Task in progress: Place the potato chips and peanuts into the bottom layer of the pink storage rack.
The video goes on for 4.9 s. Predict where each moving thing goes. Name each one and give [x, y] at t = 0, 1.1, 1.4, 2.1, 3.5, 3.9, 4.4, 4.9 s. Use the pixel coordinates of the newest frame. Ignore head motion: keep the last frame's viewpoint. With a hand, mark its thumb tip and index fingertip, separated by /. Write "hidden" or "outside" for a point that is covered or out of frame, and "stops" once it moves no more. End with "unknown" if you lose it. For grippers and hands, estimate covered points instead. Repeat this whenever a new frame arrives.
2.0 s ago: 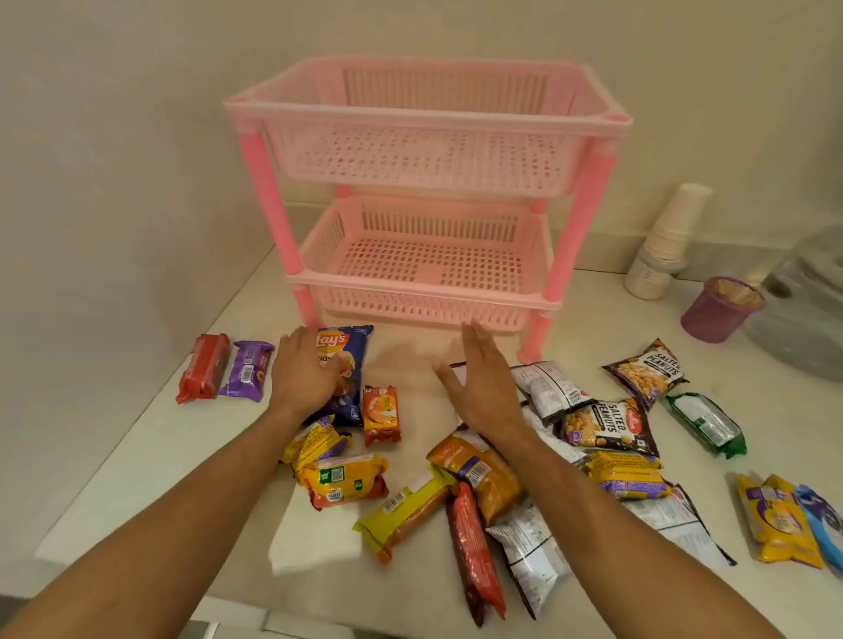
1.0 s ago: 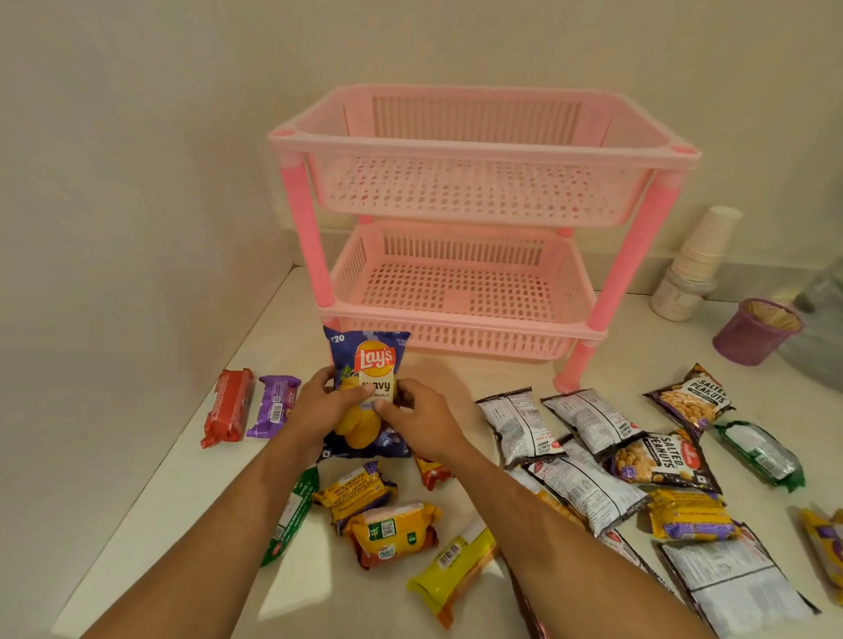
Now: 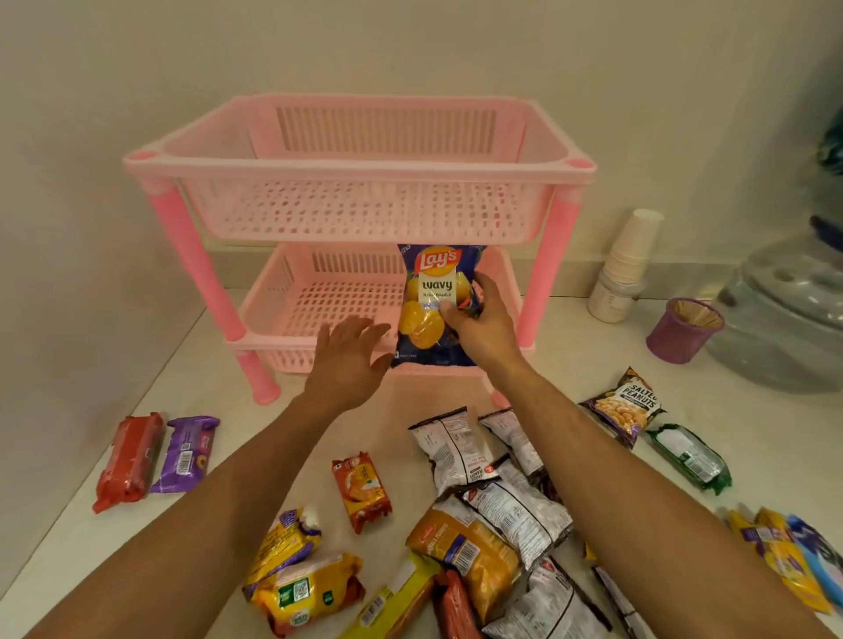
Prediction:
blue Lay's chips bag: [437, 304] [456, 309] stops
salted peanuts packet: [453, 451] [453, 451] [453, 451] [464, 455] [389, 415] [336, 368] [312, 302] [317, 319]
salted peanuts packet: [516, 511] [516, 511] [516, 511] [516, 511] [456, 431] [411, 374] [379, 295] [366, 321]
left hand: [386, 356]/[382, 329] [395, 374]/[381, 338] [394, 380]/[384, 333] [421, 474]/[456, 425] [371, 389]/[375, 383] [328, 337]/[333, 340] [304, 273]/[290, 275] [309, 305]/[306, 288]
right hand: [443, 302]/[465, 272] [434, 317]/[433, 294] [435, 312]/[434, 288] [490, 440]/[489, 417] [467, 401]/[444, 392] [406, 380]/[405, 341] [379, 284]/[374, 276] [375, 318]/[373, 289]

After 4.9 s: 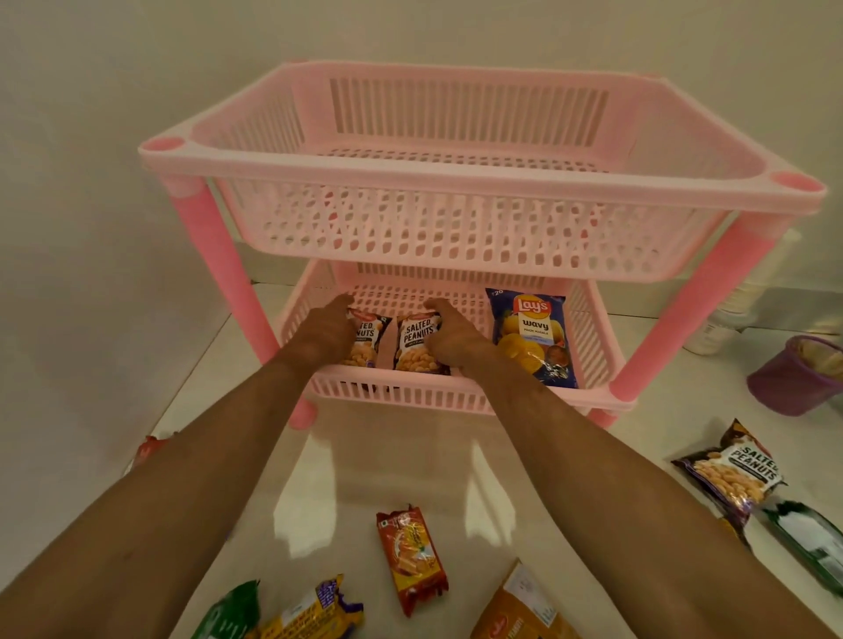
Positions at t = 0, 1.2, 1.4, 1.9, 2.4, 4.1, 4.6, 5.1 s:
salted peanuts packet: [665, 567] [665, 567] [665, 567] [665, 567] [692, 561] [392, 293] stops
salted peanuts packet: [746, 607] [746, 607] [746, 607] [746, 607] [714, 578] [461, 298] [428, 303] [418, 304]
left hand: [354, 319]/[351, 297] [367, 310]/[368, 297] [414, 360]/[412, 345] [562, 539]/[583, 480] [614, 527]/[636, 483] [390, 258]/[390, 265] unknown
right hand: [430, 339]/[427, 302] [429, 332]/[432, 301] [477, 391]/[480, 351] [676, 533]/[710, 498] [687, 561]/[722, 533] [478, 267]/[479, 266] [443, 301]/[441, 307] [423, 302]/[425, 288]

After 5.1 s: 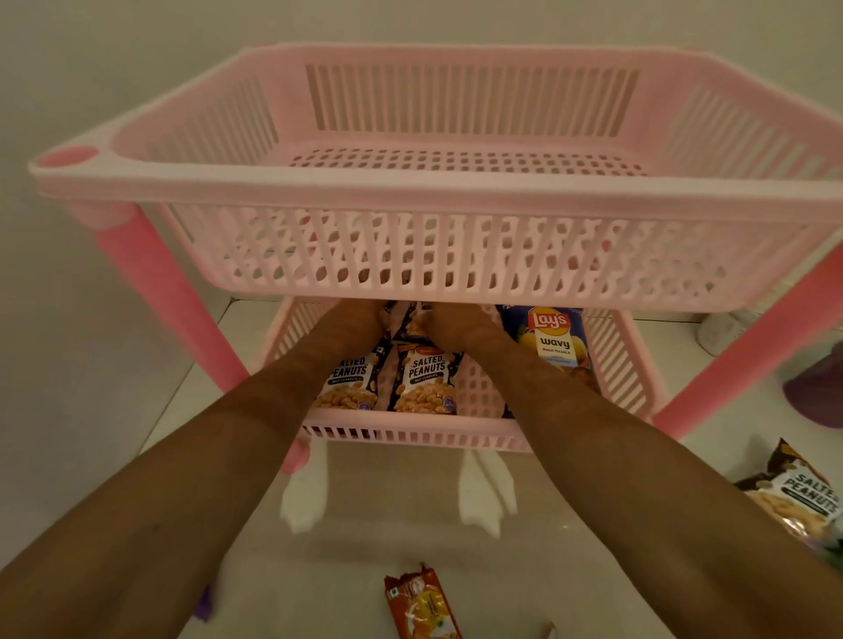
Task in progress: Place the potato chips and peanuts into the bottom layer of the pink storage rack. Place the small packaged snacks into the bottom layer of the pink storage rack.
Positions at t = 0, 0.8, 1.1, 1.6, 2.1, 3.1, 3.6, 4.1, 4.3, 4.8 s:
salted peanuts packet: [386, 318] [364, 314] stops
small orange-red biscuit packet: [421, 607] [421, 607] [421, 607] [445, 627] [441, 608] [517, 469] [493, 371] [482, 382] [481, 385] [479, 388]
purple snack packet: [204, 603] [204, 603] [204, 603] [204, 603] [204, 603] [283, 526] [430, 368] [471, 305] [486, 312] [491, 318]
left hand: [381, 318]/[390, 307] [397, 490]/[399, 448] outside/[429, 529] outside/[435, 561] [280, 563]/[260, 531] [324, 527]/[275, 481] [438, 371]/[414, 338] [482, 299]/[470, 288] [496, 310]/[479, 285] [507, 314]/[485, 301]
right hand: [425, 320]/[425, 303] [428, 481]/[436, 418] [461, 583]/[465, 514] outside/[445, 604] [440, 614]/[451, 584] [520, 457]/[536, 413] [493, 363]/[504, 340] [486, 366]/[500, 350] [486, 365]/[505, 341] [484, 366]/[503, 336]

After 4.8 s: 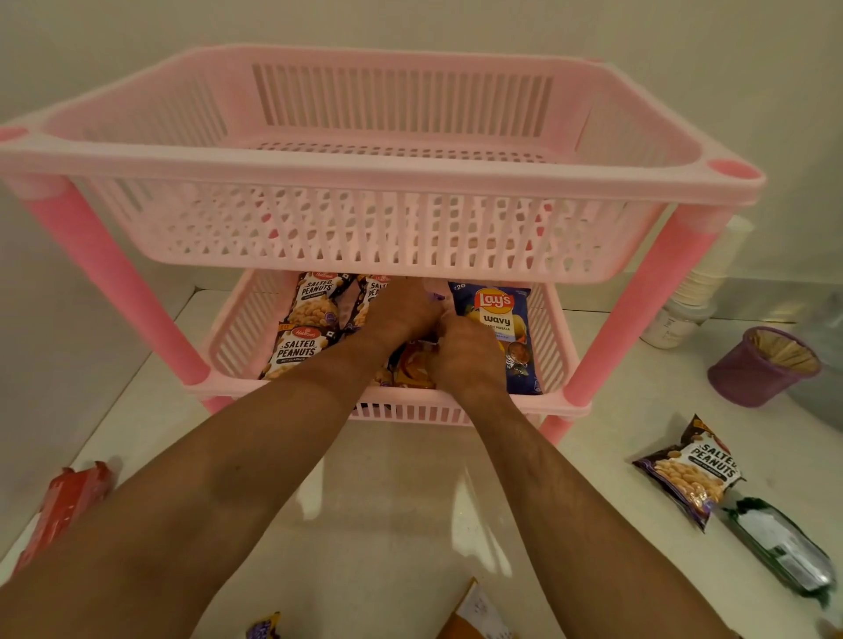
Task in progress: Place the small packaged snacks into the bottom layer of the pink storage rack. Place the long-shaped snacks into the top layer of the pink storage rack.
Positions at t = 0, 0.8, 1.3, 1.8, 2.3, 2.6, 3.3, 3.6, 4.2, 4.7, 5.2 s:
green biscuit packet: hidden hidden hidden outside outside [117, 589] outside [144, 21] [199, 198] stops
yellow and purple biscuit packet: [265, 627] [265, 627] [265, 627] [254, 635] [243, 622] [244, 552] [223, 129] [291, 63] [292, 181] [271, 196] [271, 196]
left hand: [447, 299]/[430, 288] [409, 311]/[416, 301] [334, 407]/[338, 385] outside/[166, 600] outside outside/[58, 595] [3, 45]/outside outside [220, 162]/[233, 132] [170, 71]/[165, 64] [43, 350]/[28, 328]
right hand: [423, 346]/[444, 319] [464, 344]/[465, 331] [389, 415]/[394, 374] outside/[229, 607] outside [234, 624]/[245, 600] [195, 100]/[233, 122] [282, 30]/[331, 61] [255, 151]/[289, 144] [220, 48]/[298, 115] [121, 379]/[128, 333]

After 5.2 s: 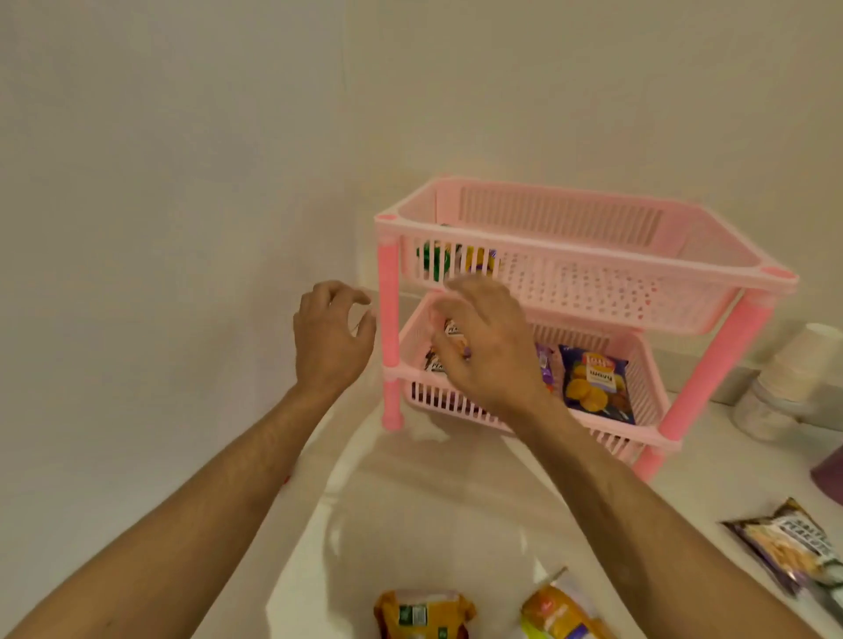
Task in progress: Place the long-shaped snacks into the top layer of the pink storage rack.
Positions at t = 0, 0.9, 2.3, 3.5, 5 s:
red biscuit packet: [290, 447] [301, 452] [521, 177] [529, 274] hidden
yellow and red biscuit packet: [424, 615] [420, 618] [615, 198] [586, 282] hidden
left hand: [369, 314]/[364, 302] [305, 478]/[304, 467] [525, 199]/[520, 138] [551, 235]/[534, 237] outside/[821, 588]
right hand: [439, 322]/[442, 304] [411, 638]/[407, 585] [620, 163]/[615, 195] [567, 238]/[594, 255] outside

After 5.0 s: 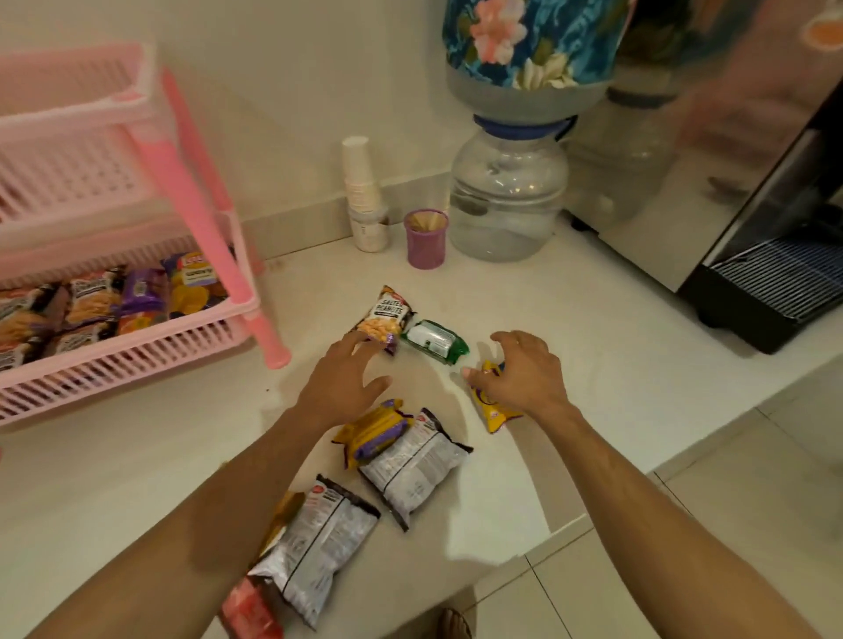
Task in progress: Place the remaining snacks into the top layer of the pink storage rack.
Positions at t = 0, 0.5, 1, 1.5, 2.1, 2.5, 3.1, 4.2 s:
green biscuit packet: [435, 341] [454, 349] [428, 342] [404, 356] [287, 302] outside outside outside
yellow and blue snack packets: [493, 395] [490, 385] [491, 365] [484, 365] [354, 252] [76, 85] outside outside
left hand: [387, 378]/[380, 342] [429, 361]/[456, 322] [428, 359]/[424, 327] [417, 366]/[398, 345] [299, 280]/[280, 270] outside outside outside
right hand: [465, 369]/[494, 337] [480, 419]/[495, 373] [488, 386]/[495, 364] [474, 384]/[484, 367] [333, 261]/[336, 247] [90, 106]/[112, 97] outside outside

